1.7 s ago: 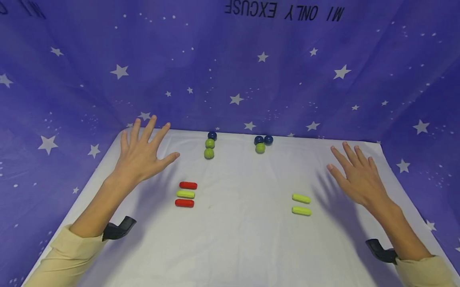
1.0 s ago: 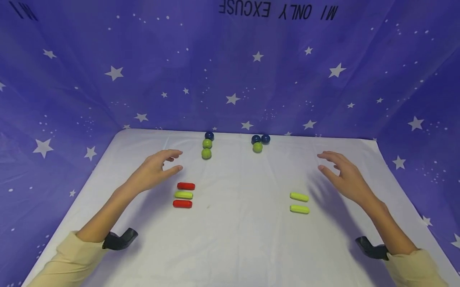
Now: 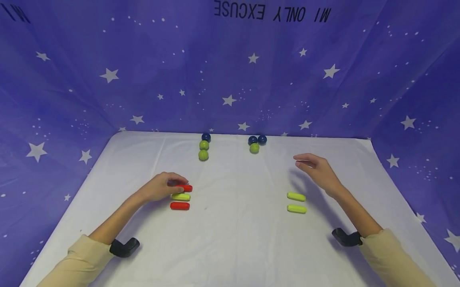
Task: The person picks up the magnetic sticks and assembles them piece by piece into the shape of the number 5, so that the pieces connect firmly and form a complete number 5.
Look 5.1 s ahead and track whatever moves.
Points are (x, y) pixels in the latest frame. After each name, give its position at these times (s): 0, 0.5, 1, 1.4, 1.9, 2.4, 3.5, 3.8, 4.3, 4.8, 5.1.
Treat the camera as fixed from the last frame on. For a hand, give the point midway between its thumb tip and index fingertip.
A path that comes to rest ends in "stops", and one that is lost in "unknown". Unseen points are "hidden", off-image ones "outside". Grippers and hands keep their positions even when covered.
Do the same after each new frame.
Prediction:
red magnetic stick: (184, 188) (184, 188) (184, 188) (184, 188) (185, 188) (189, 185) (208, 171) (212, 168) (220, 166) (228, 164) (232, 162)
green magnetic ball: (254, 148) (254, 148) (254, 148) (254, 148) (254, 148) (254, 148) (255, 153) (255, 156) (253, 159) stops
left hand: (183, 187) (182, 188) (182, 188) (182, 188) (183, 188) (187, 185) (207, 171) (212, 169) (219, 167) (228, 164) (232, 163)
right hand: (295, 161) (281, 157) (268, 156) (260, 151) (257, 147) (255, 146) (255, 150) (256, 153) (254, 157) (252, 159) (251, 159)

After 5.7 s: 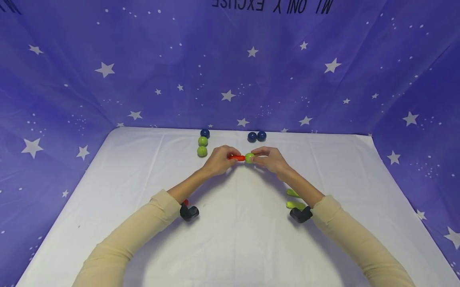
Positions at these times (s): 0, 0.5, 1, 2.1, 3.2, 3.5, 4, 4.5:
green magnetic ball: (202, 151) (202, 151) (202, 151) (204, 152) (225, 160) stops
left hand: (238, 158) (241, 158) (239, 158) (201, 151) (223, 159) (225, 159) (225, 159) (208, 161)

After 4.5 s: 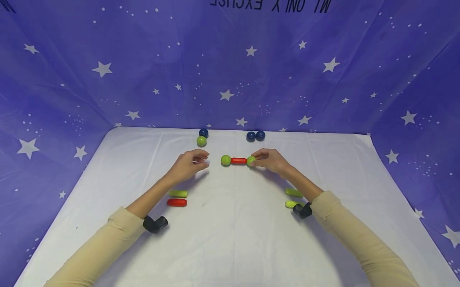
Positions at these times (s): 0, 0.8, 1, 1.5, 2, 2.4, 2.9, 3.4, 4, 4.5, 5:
yellow magnetic stick: (178, 194) (178, 194) (179, 193) (184, 187) (204, 179) (218, 176) (224, 173) stops
left hand: (206, 161) (179, 191) (177, 194) (182, 188) (202, 177) (216, 174) (223, 172) stops

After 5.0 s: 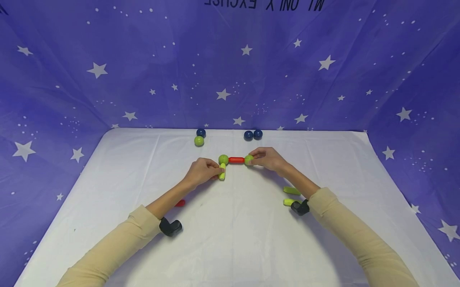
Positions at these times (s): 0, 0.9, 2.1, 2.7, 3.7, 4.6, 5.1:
blue magnetic ball: (257, 135) (257, 135) (258, 134) (259, 136) (235, 167) (223, 184) (222, 184)
left hand: (220, 171) (221, 157) stops

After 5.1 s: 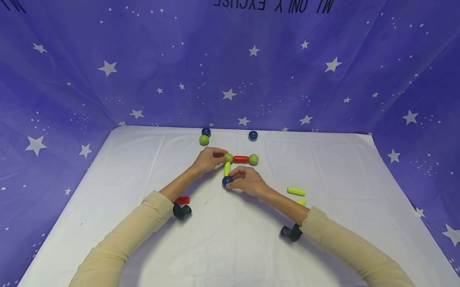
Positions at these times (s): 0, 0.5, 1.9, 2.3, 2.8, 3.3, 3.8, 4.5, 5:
yellow magnetic stick: (296, 191) (296, 191) (296, 191) (296, 191) (288, 186) (264, 181) (248, 182) (243, 183) (241, 183)
right hand: (226, 182) (226, 183) (301, 191) (300, 192) (291, 188) (268, 183) (251, 183) (245, 185) (243, 185)

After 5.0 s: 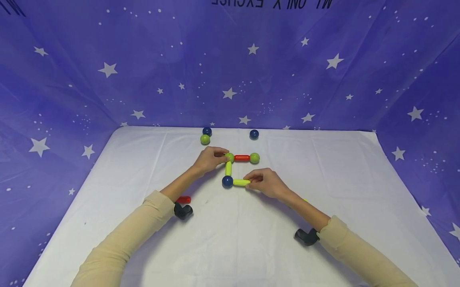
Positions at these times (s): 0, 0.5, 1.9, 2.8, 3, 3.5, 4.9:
blue magnetic ball: (254, 134) (254, 134) (254, 134) (254, 134) (254, 134) (253, 134) (255, 183)
left hand: (228, 156) (226, 156) (228, 181) stops
right hand: (244, 184) (244, 185) (292, 188) (269, 146) (263, 137) (253, 131) (255, 183)

